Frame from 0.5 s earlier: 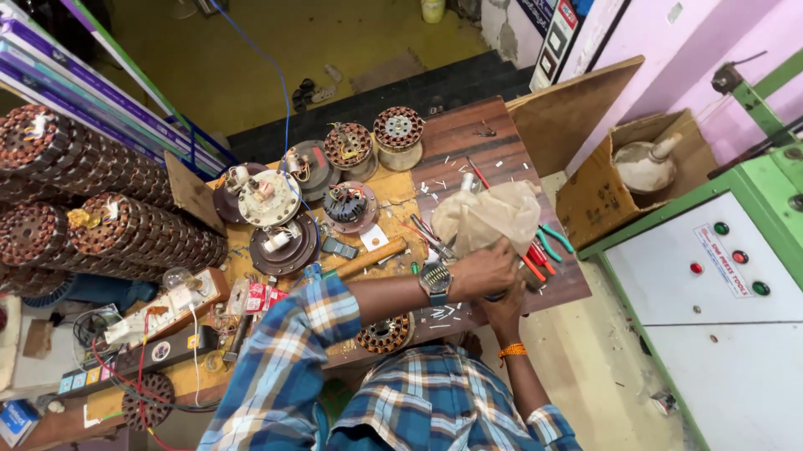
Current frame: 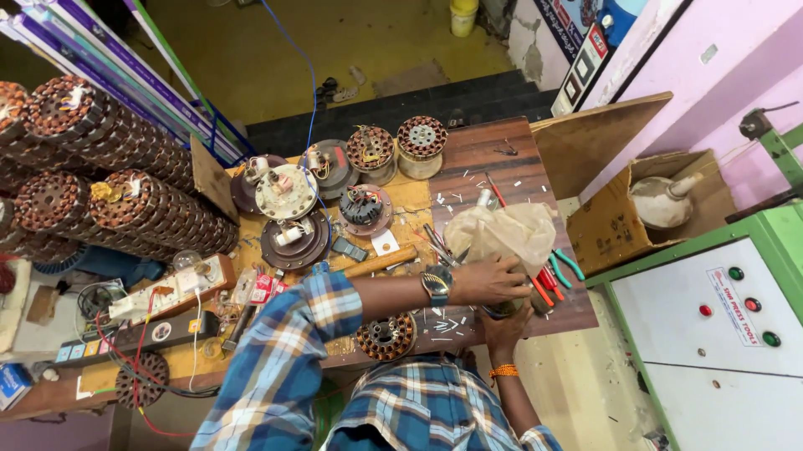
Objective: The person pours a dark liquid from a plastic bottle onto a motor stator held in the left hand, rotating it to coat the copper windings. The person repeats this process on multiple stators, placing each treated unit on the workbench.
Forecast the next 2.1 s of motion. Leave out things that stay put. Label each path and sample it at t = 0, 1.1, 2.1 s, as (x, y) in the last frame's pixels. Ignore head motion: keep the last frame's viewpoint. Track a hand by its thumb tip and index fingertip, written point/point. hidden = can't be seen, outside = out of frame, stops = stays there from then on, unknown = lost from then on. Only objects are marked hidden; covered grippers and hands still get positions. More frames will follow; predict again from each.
plastic bottle of dark liquid with blue label and white cap: (501, 304) (503, 301) (458, 214)
left hand: (504, 293)/(529, 283) (528, 294)/(536, 278) (337, 376)/(338, 364)
right hand: (472, 295)/(532, 277) (469, 287)/(528, 270) (440, 238)/(469, 201)

